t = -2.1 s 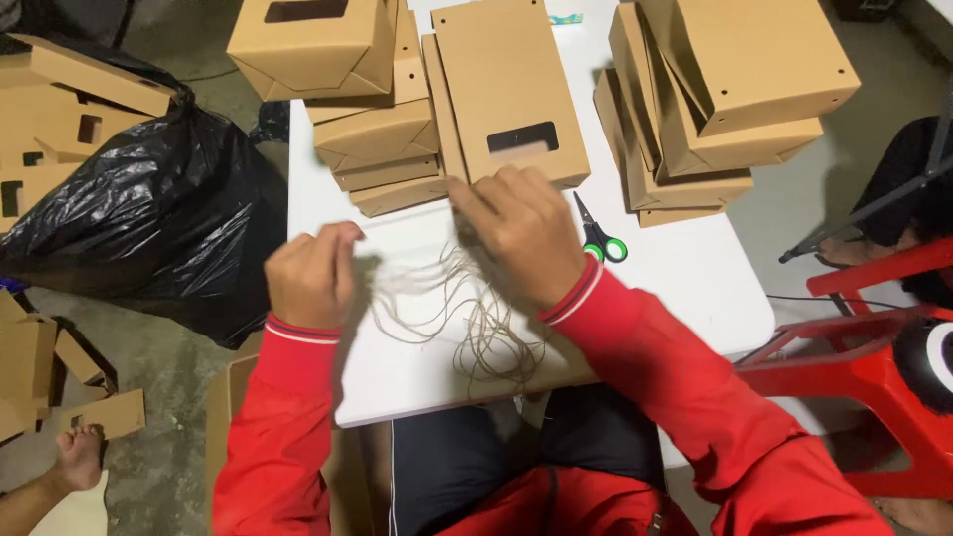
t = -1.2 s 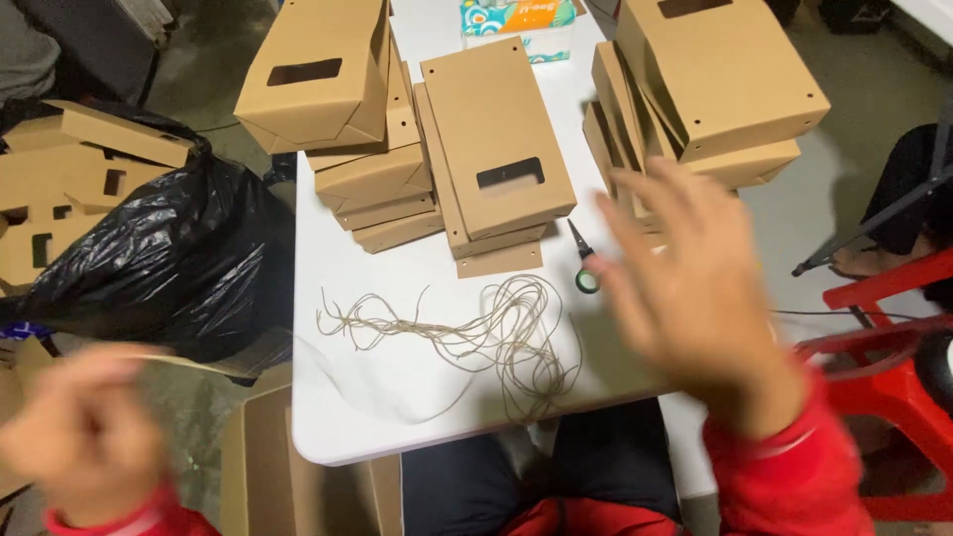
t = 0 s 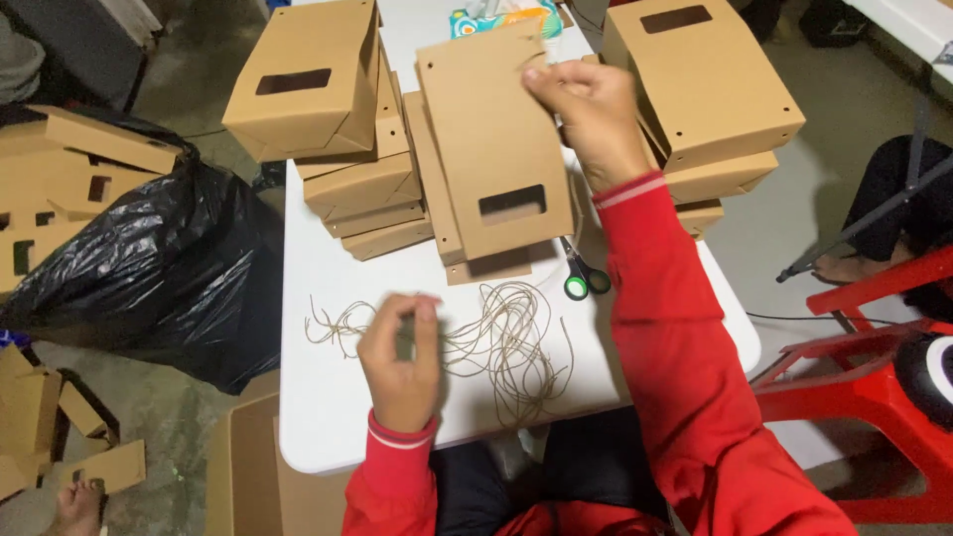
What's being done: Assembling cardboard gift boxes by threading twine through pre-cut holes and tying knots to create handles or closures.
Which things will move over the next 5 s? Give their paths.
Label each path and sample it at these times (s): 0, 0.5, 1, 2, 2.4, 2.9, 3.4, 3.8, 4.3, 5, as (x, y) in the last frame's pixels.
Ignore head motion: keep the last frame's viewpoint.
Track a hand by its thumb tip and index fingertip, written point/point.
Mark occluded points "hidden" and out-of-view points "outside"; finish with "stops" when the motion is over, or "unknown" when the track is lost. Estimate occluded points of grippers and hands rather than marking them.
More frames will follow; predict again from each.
brown cardboard gift box with window: (494, 141) (477, 312) (506, 389) (509, 384) (511, 385) (517, 404) (509, 448) (456, 464) (460, 472) (449, 476)
single strand of twine: (499, 194) (554, 242) (507, 361) (481, 413) (492, 417) (493, 430) (465, 470) (427, 501) (452, 498) (456, 505)
left hand: (423, 303)/(437, 307) (439, 322)/(374, 253) (485, 399)/(463, 366) (473, 414)/(468, 414) (478, 420)/(473, 424) (470, 415)/(480, 434) (401, 465)/(411, 475) (347, 491)/(365, 499) (439, 492)/(421, 452) (427, 491)/(382, 444)
right hand: (525, 75)/(532, 85) (586, 258)/(590, 241) (534, 383)/(519, 393) (490, 418)/(495, 432) (488, 416)/(493, 428) (486, 432)/(497, 444) (460, 483)/(484, 427) (435, 480)/(450, 479) (497, 511)/(475, 482) (494, 464)/(497, 461)

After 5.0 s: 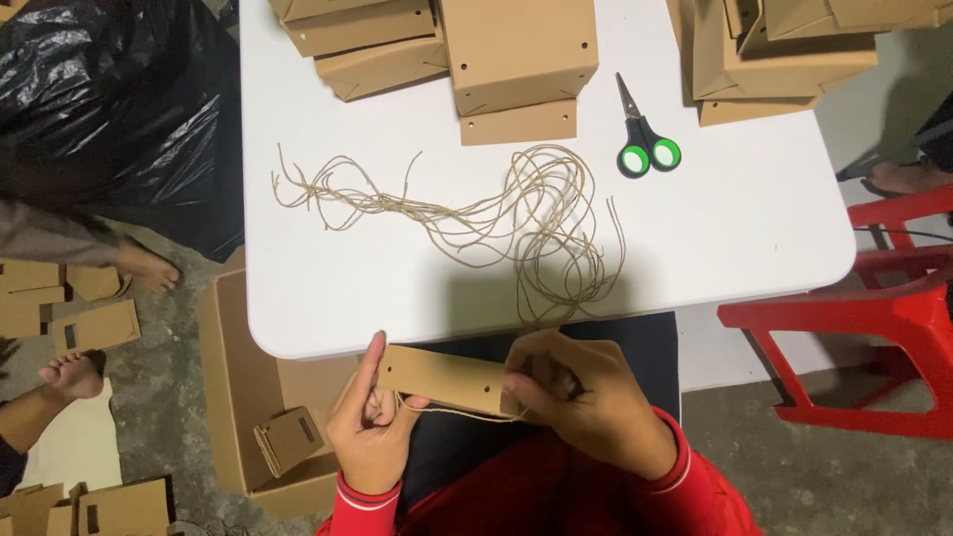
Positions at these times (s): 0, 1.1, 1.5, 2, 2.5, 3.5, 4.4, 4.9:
brown cardboard gift box with window: (451, 381) (451, 393) (436, 396) (445, 419) (442, 414) (486, 395) (451, 400) (451, 405)
single strand of twine: (459, 415) (464, 438) (444, 425) (443, 423) (442, 420) (491, 380) (596, 434) (618, 410)
left hand: (425, 395)/(372, 340) (417, 402)/(390, 366) (416, 425)/(363, 361) (422, 442)/(408, 419) (418, 420)/(410, 407) (482, 394)/(476, 368) (412, 338)/(429, 331) (412, 348)/(421, 335)
right hand: (508, 378)/(512, 374) (491, 463)/(512, 421) (497, 416)/(511, 415) (492, 432)/(518, 424) (494, 405)/(491, 388) (496, 381)/(485, 383) (867, 464)/(845, 477) unknown

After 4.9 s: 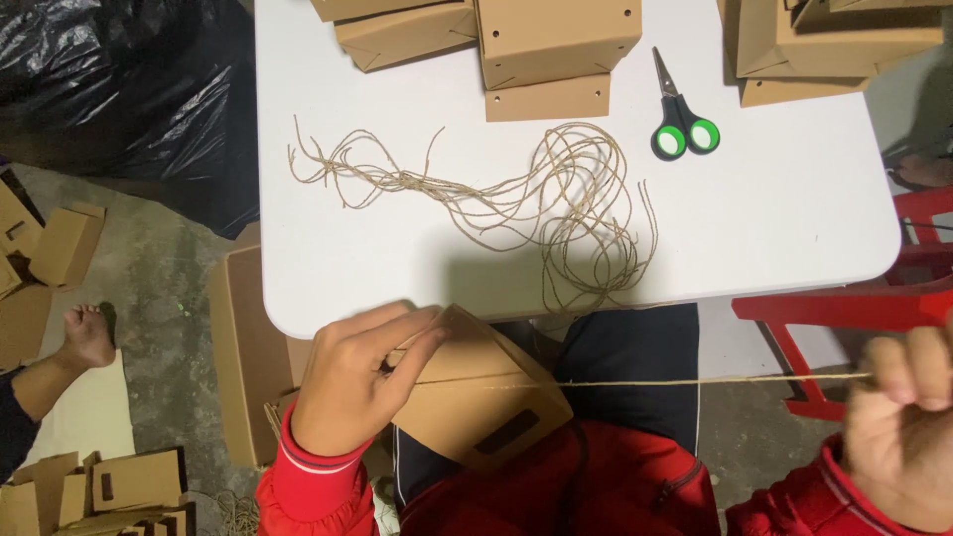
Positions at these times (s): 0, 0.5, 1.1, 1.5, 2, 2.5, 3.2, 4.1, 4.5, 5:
brown cardboard gift box with window: (479, 390) (524, 317) outside outside (573, 38) outside (571, 17) (555, 48) (528, 43) (516, 75)
single strand of twine: (647, 400) (666, 379) outside outside outside outside outside outside outside outside
left hand: (440, 330)/(449, 317) (488, 218)/(525, 211) outside outside outside outside outside (595, 45)/(590, 41) unknown

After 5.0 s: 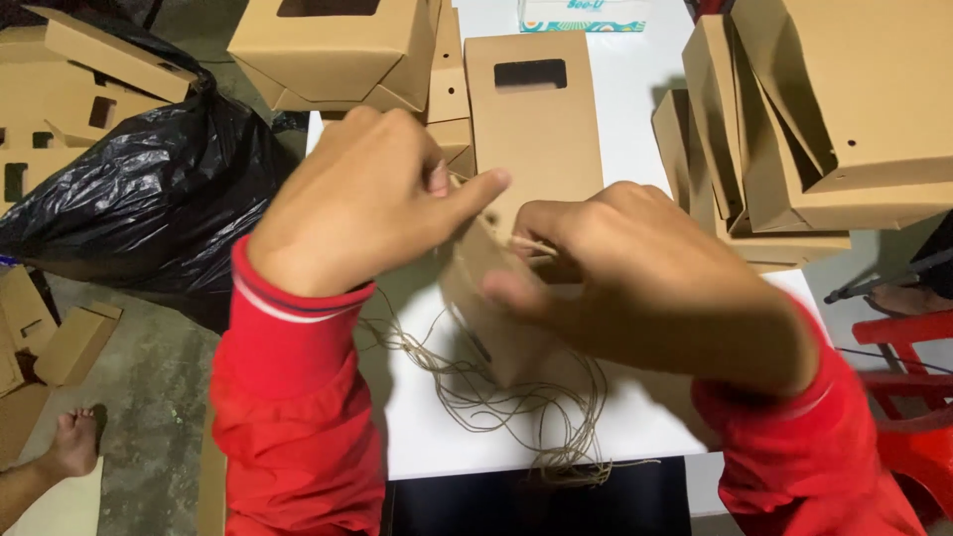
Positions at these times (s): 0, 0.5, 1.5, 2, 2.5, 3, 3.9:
brown cardboard gift box with window: (499, 305) (458, 304) (470, 299) (458, 302) (447, 289) (432, 293) (393, 321)
single strand of twine: (524, 246) (632, 252) (508, 220) (524, 241) (502, 249) (438, 269) (429, 240)
left hand: (500, 177)/(409, 236) (461, 190)/(388, 221) (473, 183)/(389, 217) (458, 226)/(388, 240) (453, 212)/(408, 267) (408, 265)/(450, 292) (412, 214)/(339, 278)
right hand: (510, 287)/(557, 299) (892, 26)/(835, 131) (509, 217)/(529, 229) (484, 243)/(528, 247) (448, 250)/(504, 261) (415, 293)/(483, 318) (408, 266)/(458, 275)

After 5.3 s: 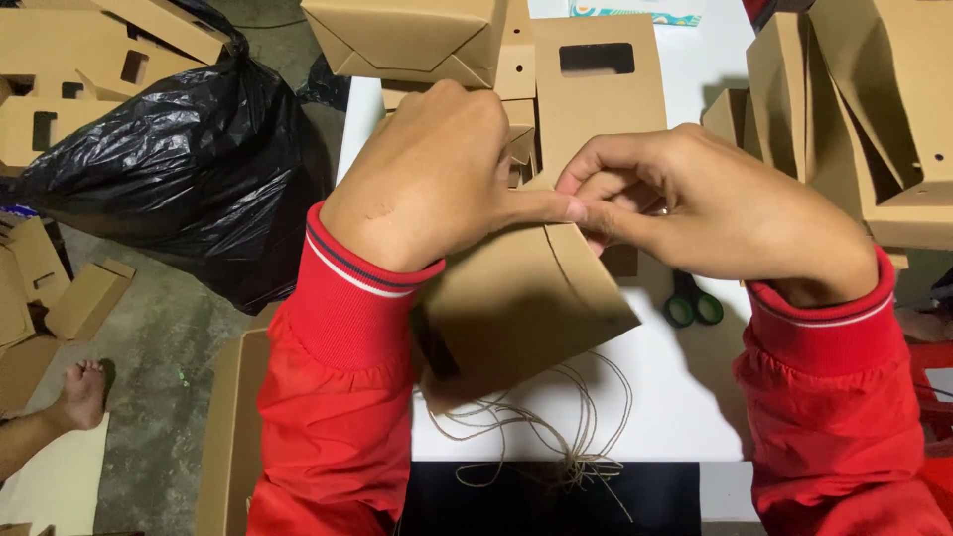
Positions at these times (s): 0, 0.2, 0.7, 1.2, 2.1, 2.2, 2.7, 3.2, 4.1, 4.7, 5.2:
brown cardboard gift box with window: (514, 313) (518, 315) (551, 232) (685, 155) (554, 311) (555, 302) (559, 303) (559, 295) (563, 291) (563, 282) (547, 282)
single strand of twine: (563, 268) (563, 267) (613, 180) (733, 61) (653, 325) (650, 316) (667, 310) (665, 304) (677, 302) (684, 315) (683, 333)
left hand: (591, 223)/(465, 199) (560, 206)/(486, 203) (557, 114)/(549, 134) (690, 15)/(690, 17) (642, 387)/(630, 379) (636, 390)/(630, 382) (621, 415)/(632, 395) (613, 391)/(624, 391) (622, 395)/(611, 395) (652, 383)/(637, 388) (637, 408)/(625, 410)
right hand: (569, 211)/(559, 219) (561, 226)/(545, 234) (621, 165)/(613, 127) (741, 50)/(751, 20) (691, 370)/(673, 364) (688, 379)/(675, 372) (678, 408)/(661, 397) (680, 392)/(675, 387) (683, 391)/(684, 380) (648, 422)/(672, 395) (639, 420)/(659, 412)

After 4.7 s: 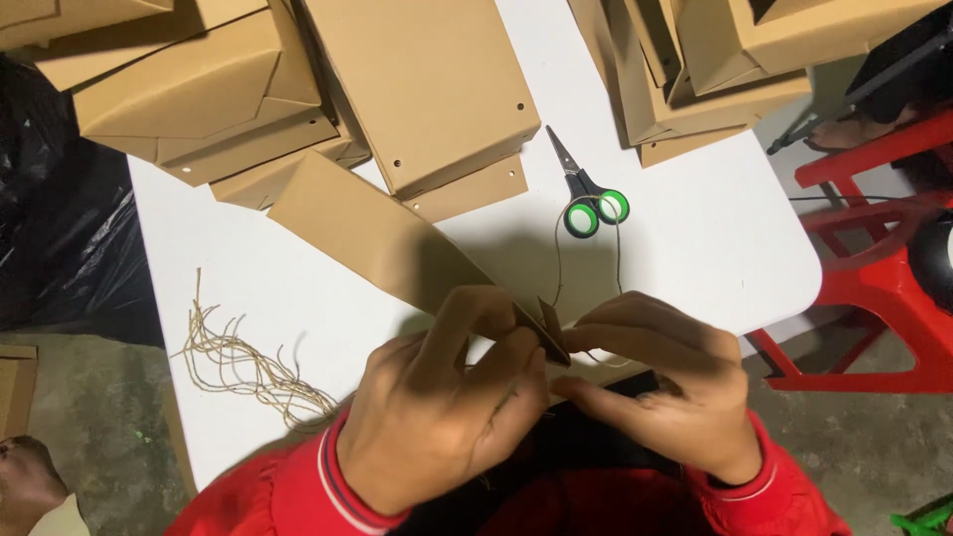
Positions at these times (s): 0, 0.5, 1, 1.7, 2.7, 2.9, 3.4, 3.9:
brown cardboard gift box with window: (402, 250) (385, 256) (380, 250) (412, 277) (350, 347) (496, 277) (468, 196) (492, 186)
single strand of twine: (563, 238) (564, 263) (561, 288) (429, 428) (524, 279) (524, 287) (458, 152) (509, 184)
left hand: (531, 345)/(517, 356) (527, 374)/(521, 375) (502, 370)/(497, 371) (273, 474)/(323, 499) (499, 302)/(497, 313) (467, 347)/(474, 322) (402, 317)/(407, 306) (510, 376)/(518, 333)
right hand: (553, 377)/(571, 338) (542, 377)/(561, 361) (526, 377)/(535, 363) (558, 326)/(567, 328) (565, 310)/(600, 301) (546, 319)/(576, 266) (449, 298)/(549, 176) (496, 298)/(514, 335)

